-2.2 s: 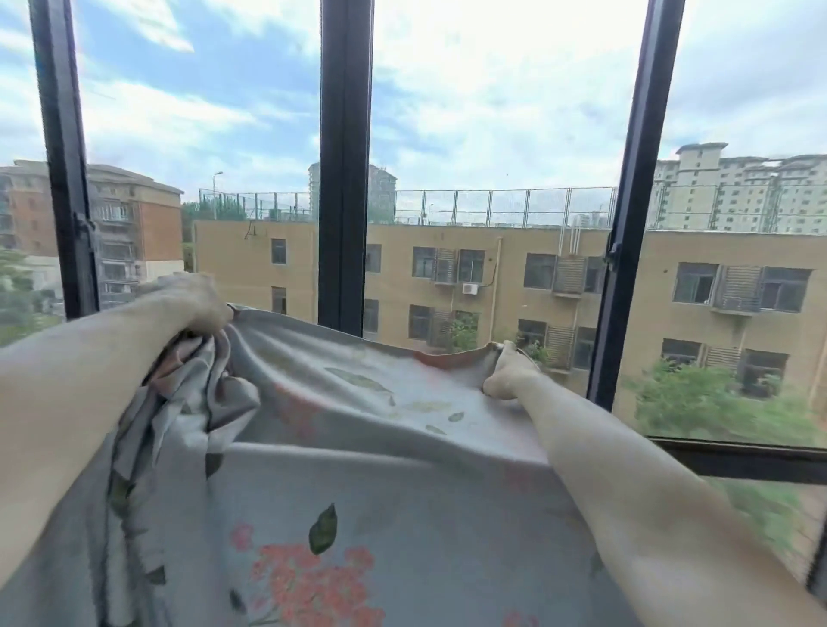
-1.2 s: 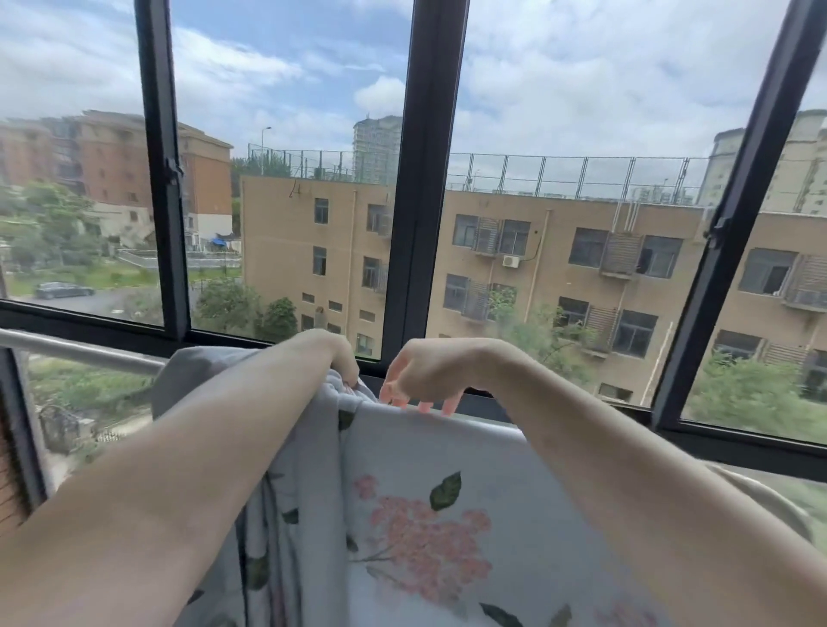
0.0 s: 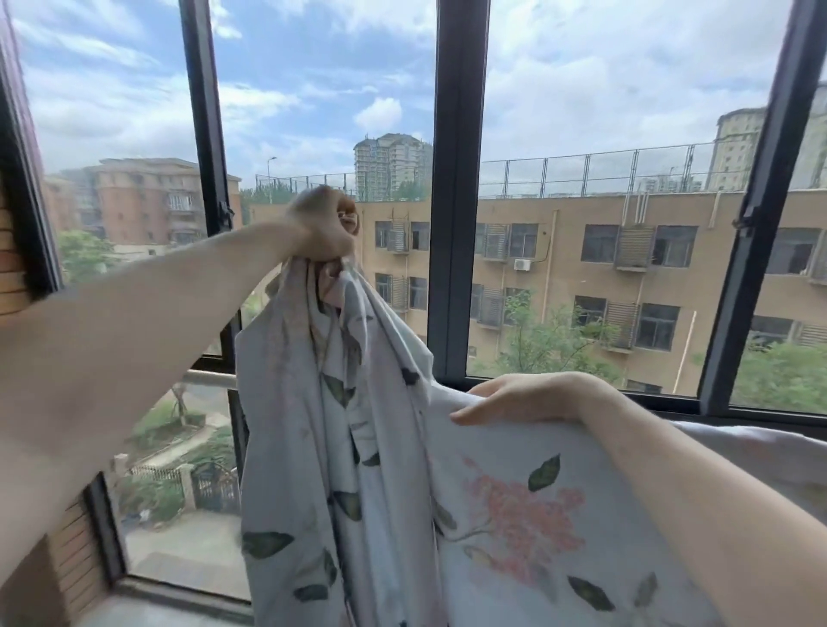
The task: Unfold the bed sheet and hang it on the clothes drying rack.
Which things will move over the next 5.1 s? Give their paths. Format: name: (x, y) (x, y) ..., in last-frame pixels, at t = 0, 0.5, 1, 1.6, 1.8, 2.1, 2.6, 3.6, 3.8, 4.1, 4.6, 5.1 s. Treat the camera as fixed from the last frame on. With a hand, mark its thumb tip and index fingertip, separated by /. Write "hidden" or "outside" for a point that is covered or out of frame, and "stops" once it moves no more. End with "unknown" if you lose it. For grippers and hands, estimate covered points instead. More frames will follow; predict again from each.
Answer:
grey floral bed sheet: (426, 485) (361, 405) (393, 475) (363, 486) (354, 508) (365, 517) (355, 517) (341, 496) (341, 491) (349, 490) (358, 492) (293, 491)
left hand: (348, 255)/(353, 247) (339, 186)/(328, 164) (348, 346)/(337, 334) (334, 396)/(305, 403) (345, 388)/(314, 400) (333, 397)/(323, 375) (295, 410)/(263, 440) (263, 356)/(261, 368) (252, 358)/(257, 372) (249, 358)/(249, 382) (238, 361)/(235, 369) (226, 335)/(236, 343)
right hand: (451, 421)/(451, 420) (449, 337)/(454, 383) (503, 439)/(510, 442) (479, 363)/(485, 367) (370, 355)/(375, 377) (368, 369)/(386, 397) (370, 373)/(389, 400) (404, 404)/(413, 414) (389, 408)/(412, 414) (413, 355)/(434, 373) (352, 323)/(360, 351) (234, 361)/(259, 402)

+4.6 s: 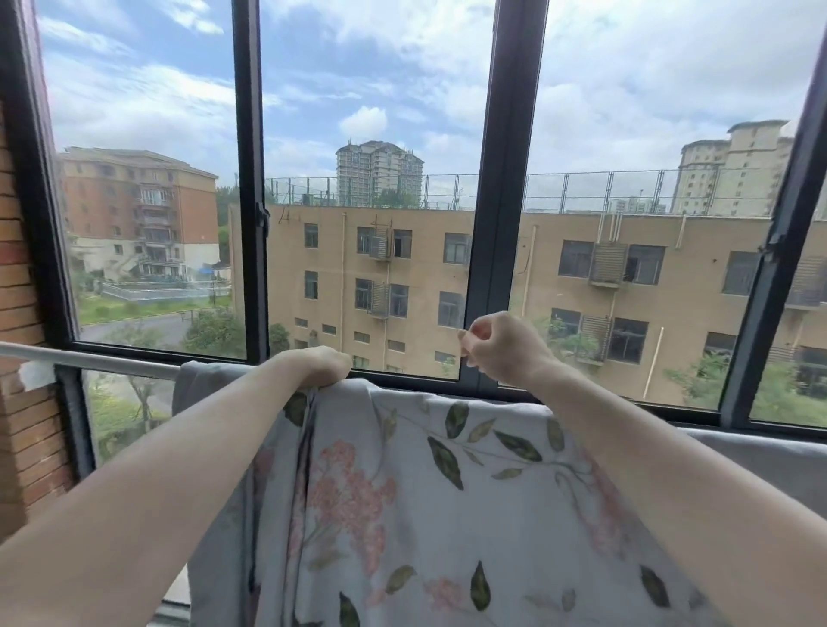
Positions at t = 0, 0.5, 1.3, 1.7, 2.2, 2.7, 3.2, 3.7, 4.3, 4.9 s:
grey floral bed sheet: (459, 504) (420, 504) (386, 519) (313, 498) (274, 459) (253, 484) (192, 482) (165, 472) (133, 473) (154, 471)
left hand: (332, 370)/(320, 378) (331, 344)/(338, 352) (195, 357)/(189, 385) (86, 158)/(68, 170) (126, 201)/(105, 192) (207, 374)/(175, 386) (197, 352)/(177, 386) (69, 366)/(84, 367) outside (14, 281)/outside
right hand: (466, 336)/(476, 363) (359, 371)/(386, 413) (373, 376)/(399, 417) (378, 372)/(403, 395) (380, 384)/(387, 405) (384, 393)/(391, 414) (197, 356)/(198, 386) (185, 351)/(220, 388) (189, 354)/(231, 397) (213, 357)/(236, 388)

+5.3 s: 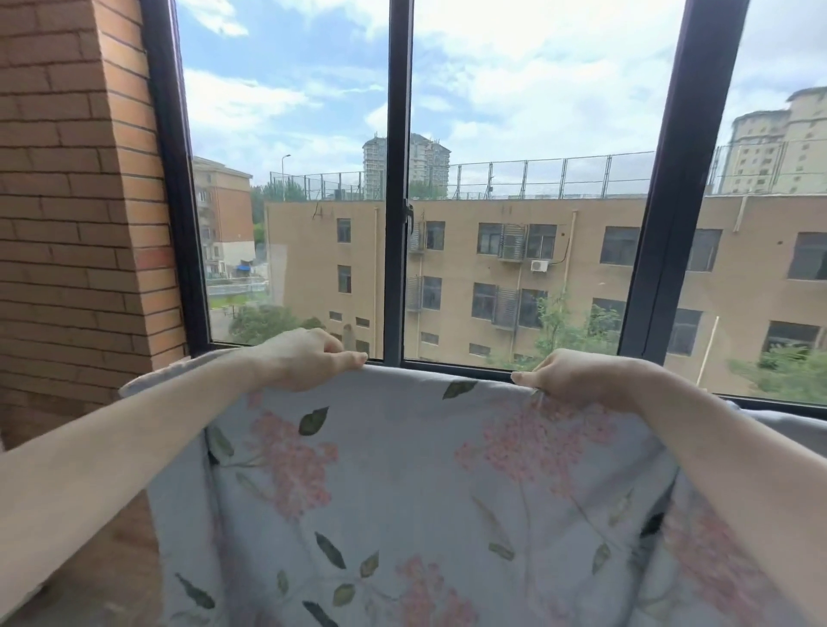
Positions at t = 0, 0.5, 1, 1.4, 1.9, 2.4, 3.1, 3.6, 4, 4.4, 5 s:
grey floral bed sheet: (439, 504) (436, 502) (442, 503) (438, 500) (410, 493) (411, 488) (408, 487) (399, 476) (387, 450) (432, 447) (413, 459)
left hand: (364, 347)/(334, 381) (360, 387)/(348, 417) (328, 386)/(323, 408) (346, 380)/(339, 395) (186, 368)/(187, 367) (186, 379)/(187, 386) (194, 380)/(200, 378) (191, 290)/(197, 304) (280, 229)/(280, 225) (324, 299)/(313, 295) (382, 328)/(378, 340)
right hand: (510, 370)/(531, 404) (500, 312)/(509, 334) (464, 392)/(483, 395) (400, 371)/(444, 388) (395, 365)/(427, 393) (398, 365)/(438, 380) (403, 361)/(434, 392) (412, 351)/(423, 385) (435, 346)/(455, 376) (453, 357)/(471, 377) (453, 370)/(470, 384)

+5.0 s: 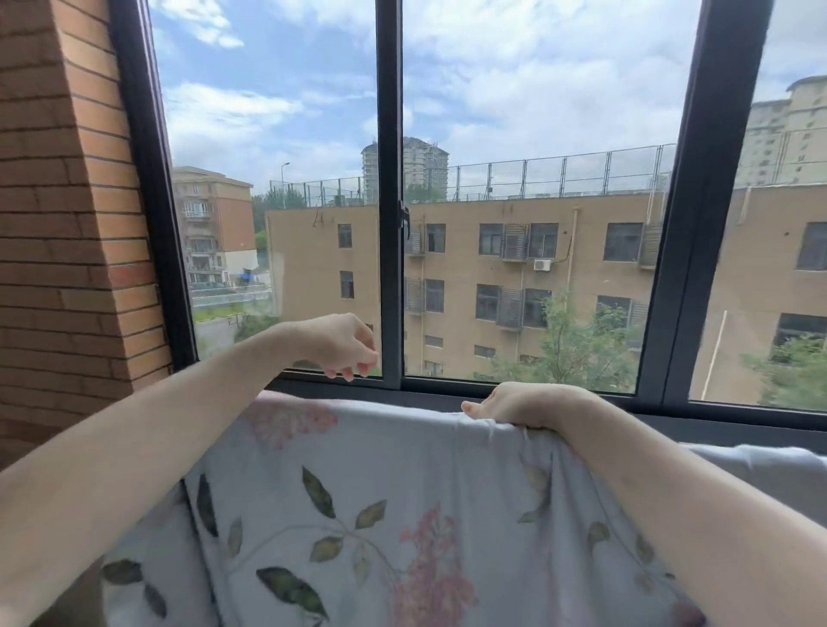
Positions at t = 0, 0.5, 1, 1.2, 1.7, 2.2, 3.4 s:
grey floral bed sheet: (413, 517) (409, 526) (406, 561) (413, 581) (478, 605) (493, 543) (576, 596)
left hand: (373, 354)/(368, 369) (355, 381)/(310, 434) (338, 414)/(327, 434) (326, 414)/(313, 424) (332, 408)/(325, 434) (347, 416)/(339, 446) (558, 412)/(491, 452)
right hand: (458, 404)/(479, 417) (434, 308)/(454, 340) (451, 414)/(465, 413) (411, 374)/(427, 393) (555, 422)/(594, 461) (621, 284)/(611, 299) (608, 372)/(606, 380)

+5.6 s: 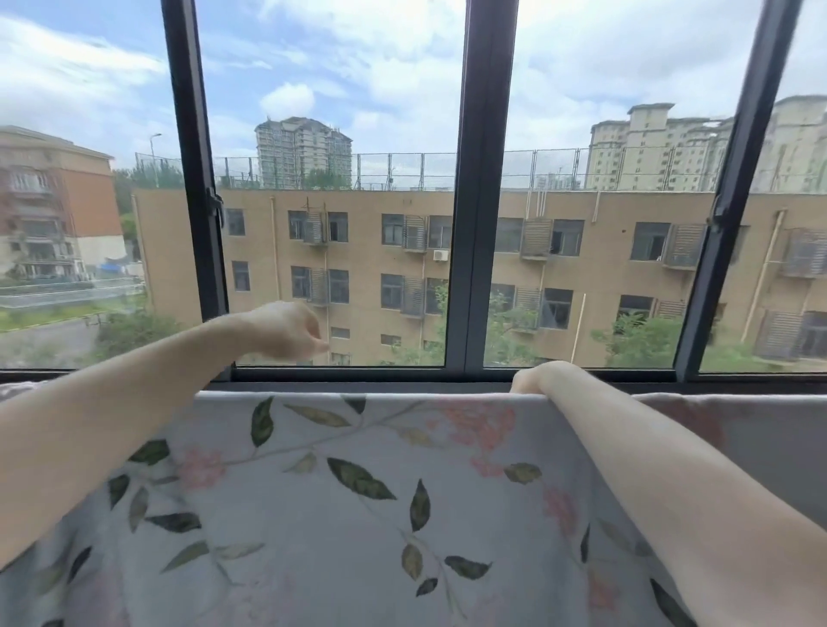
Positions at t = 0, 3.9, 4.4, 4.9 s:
grey floral bed sheet: (388, 511) (617, 536) (567, 510) (598, 543)
right hand: (509, 420)/(522, 412) (815, 385)/(803, 391) (764, 302)/(751, 310) (672, 358)/(673, 374)

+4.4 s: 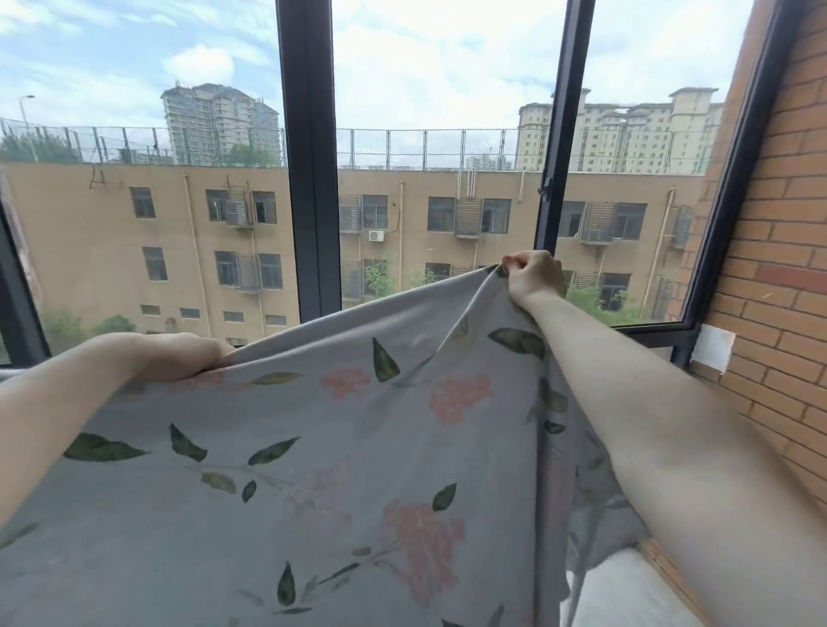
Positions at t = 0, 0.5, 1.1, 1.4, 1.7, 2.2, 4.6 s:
grey floral bed sheet: (336, 465) (327, 491) (309, 490) (280, 506) (281, 501) (307, 490) (377, 453)
right hand: (507, 259)/(503, 267) (419, 314)/(425, 329) (360, 332)/(397, 360) (351, 338)/(378, 363) (349, 338)/(379, 368) (354, 336)/(383, 362) (556, 219)/(551, 218)

